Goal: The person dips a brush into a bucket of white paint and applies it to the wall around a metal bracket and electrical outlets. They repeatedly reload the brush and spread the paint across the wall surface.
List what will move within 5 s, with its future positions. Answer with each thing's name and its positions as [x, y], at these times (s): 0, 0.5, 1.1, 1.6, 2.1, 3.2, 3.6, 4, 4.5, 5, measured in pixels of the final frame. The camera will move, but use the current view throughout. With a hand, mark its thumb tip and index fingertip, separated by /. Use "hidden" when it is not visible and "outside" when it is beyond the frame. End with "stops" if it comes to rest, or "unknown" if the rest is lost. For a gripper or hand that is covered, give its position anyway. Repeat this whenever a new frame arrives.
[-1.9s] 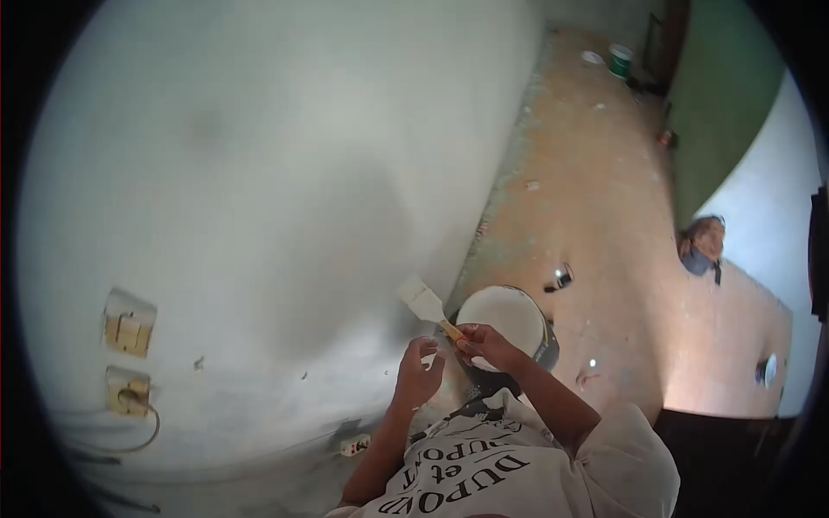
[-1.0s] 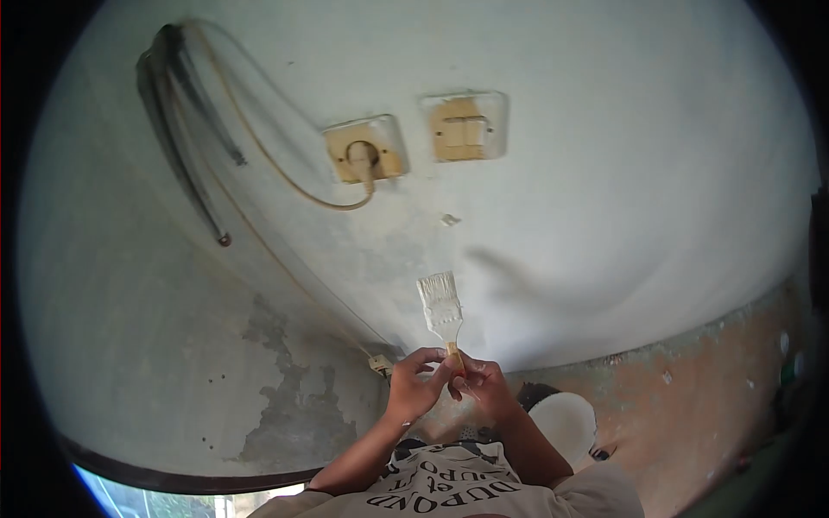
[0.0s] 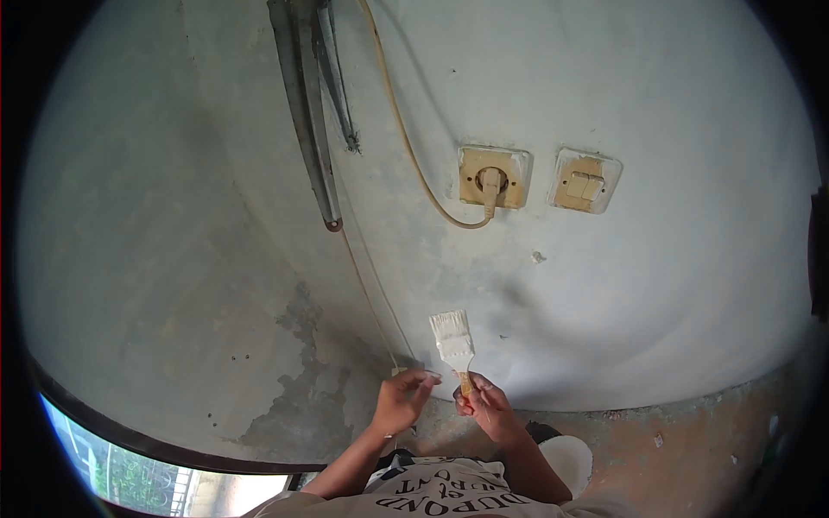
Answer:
paintbrush with yellow and red handle: [459, 357] [425, 321] [389, 203] [397, 224] [398, 242] [460, 329] [504, 346] [444, 320] [397, 228] [375, 143]
beige power cable: [400, 124] [400, 124] [400, 124] [400, 124] [400, 124] [400, 124] [400, 124] [400, 124] [399, 72] [385, 55]
left hand: [432, 382]/[435, 379] [366, 343]/[373, 343] [260, 189]/[260, 159] [251, 242]/[261, 192] [284, 293]/[314, 260] [260, 313]/[274, 290] [344, 333]/[362, 288] [397, 244]/[400, 179] [451, 224]/[454, 164] [445, 238]/[461, 197]
right hand: [469, 393]/[456, 379] [433, 355]/[435, 341] [392, 259]/[400, 220] [391, 282]/[409, 239] [397, 279]/[415, 248] [460, 371]/[460, 357] [498, 383]/[501, 366] [444, 346]/[451, 318] [387, 282]/[405, 242] [373, 206]/[382, 161]

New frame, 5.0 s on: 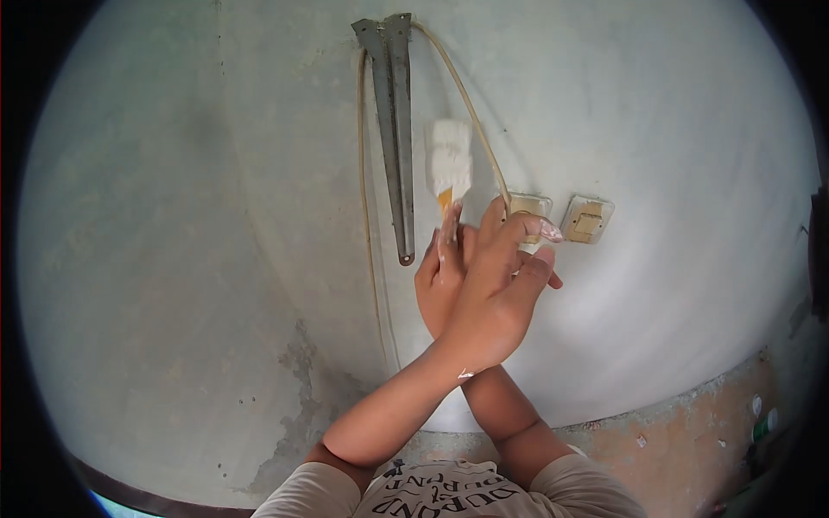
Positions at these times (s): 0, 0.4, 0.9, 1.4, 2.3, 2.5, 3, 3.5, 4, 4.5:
paintbrush with yellow and red handle: [448, 185] [440, 137] [439, 293] [452, 192] [450, 253] [451, 306] [456, 267] [447, 313] [460, 313] [459, 271]
beige power cable: [470, 110] [472, 114] [471, 121] [473, 116] [472, 145] stops
left hand: [542, 265]/[554, 236] [539, 269]/[558, 244] [513, 275]/[538, 257] [536, 253]/[548, 235] [410, 355]/[424, 297] [387, 378]/[408, 339] [385, 401]/[406, 373] [387, 403]/[403, 378] [386, 411]/[405, 386] unknown
right hand: [440, 241]/[458, 202] [435, 205]/[451, 153] [428, 333]/[440, 321] [447, 249]/[470, 209] [435, 314]/[456, 268] [453, 344]/[465, 309] [454, 307]/[468, 269] [450, 335]/[439, 338] [466, 327]/[448, 346] [462, 293]/[445, 319]

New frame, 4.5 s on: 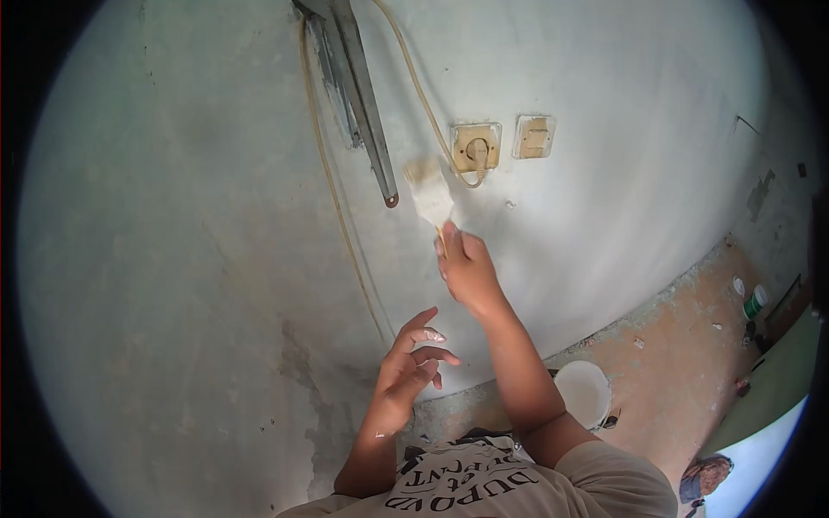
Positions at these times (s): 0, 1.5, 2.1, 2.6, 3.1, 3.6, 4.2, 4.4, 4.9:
paintbrush with yellow and red handle: [435, 207] [414, 286] [434, 250] [471, 210] [406, 187] [388, 72] [408, 232] [416, 288] [430, 247]
right hand: [445, 227]/[436, 257] [419, 305]/[418, 313] [451, 279]/[447, 256] [485, 261]/[493, 218] [408, 225]/[417, 203] [392, 111]/[403, 83] [418, 268]/[422, 251] [427, 315]/[430, 308] [439, 274]/[441, 294]

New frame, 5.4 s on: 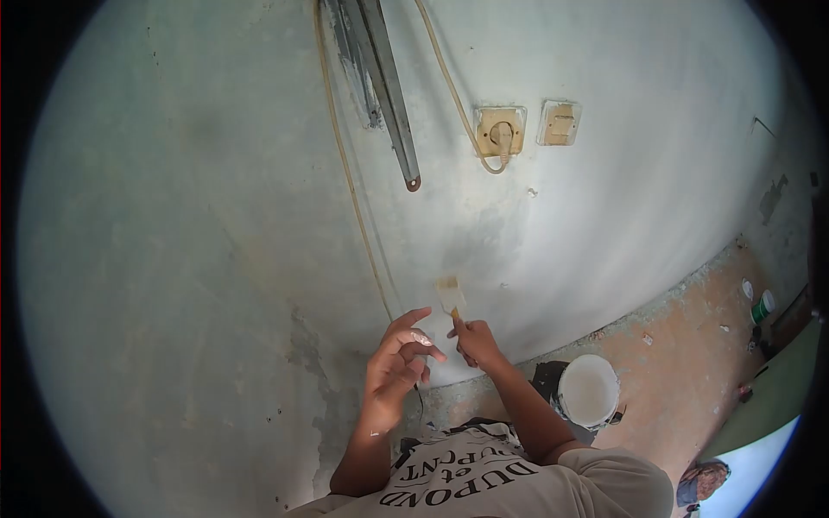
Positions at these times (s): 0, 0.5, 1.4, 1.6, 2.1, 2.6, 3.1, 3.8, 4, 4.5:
paintbrush with yellow and red handle: [453, 303] [464, 240] [514, 363] [543, 367] [590, 383] [594, 400] [586, 401] [582, 391] [584, 390] [578, 382]
left hand: [418, 364]/[429, 342] [424, 364]/[436, 342] [513, 341]/[514, 348] [542, 350]/[540, 355] [578, 358]/[580, 358] [583, 361]/[581, 363] [588, 367]/[583, 370] [586, 386]/[582, 388] stops
right hand: [456, 315]/[453, 335] [478, 260]/[475, 287] [519, 370]/[523, 392] [544, 374]/[546, 396] [589, 391]/[586, 410] [591, 404]/[587, 414] [588, 405]/[583, 411] [581, 397]/[579, 399] [582, 396]/[581, 398] [575, 385]/[573, 387]

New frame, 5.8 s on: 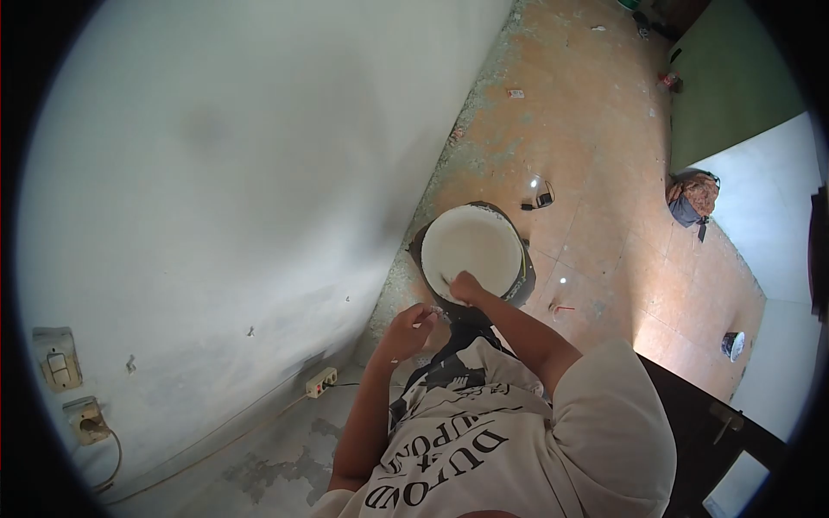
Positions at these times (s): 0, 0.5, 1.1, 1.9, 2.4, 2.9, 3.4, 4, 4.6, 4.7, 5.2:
paintbrush with yellow and red handle: [447, 278] [449, 283] [451, 271] [218, 281] [93, 343] hidden hidden hidden hidden hidden hidden
left hand: [432, 317]/[435, 312] [433, 323]/[433, 319] [445, 329]/[445, 323] [292, 403]/[256, 375] [249, 486]/[207, 473] unknown
right hand: [453, 288]/[453, 291] [461, 295]/[462, 294] [482, 277]/[477, 291] [276, 318]/[259, 309] [160, 406]/[146, 372] unknown

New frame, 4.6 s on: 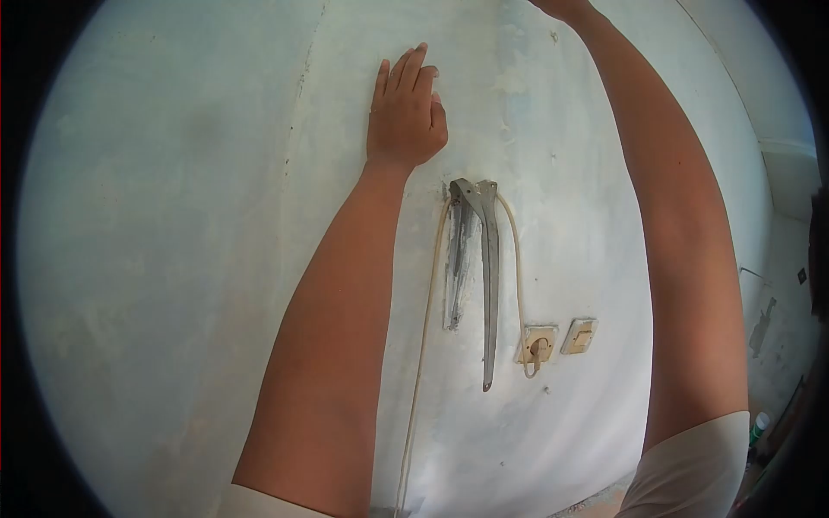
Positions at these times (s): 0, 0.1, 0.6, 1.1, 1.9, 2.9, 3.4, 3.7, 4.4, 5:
paintbrush with yellow and red handle: hidden hidden [520, 9] [525, 14] hidden [513, 30] [537, 88] [524, 59] outside [522, 58]
right hand: outside outside outside outside outside [527, 33]/[528, 36] [556, 81]/[549, 79] [543, 53]/[533, 51] outside [537, 66]/[530, 66]

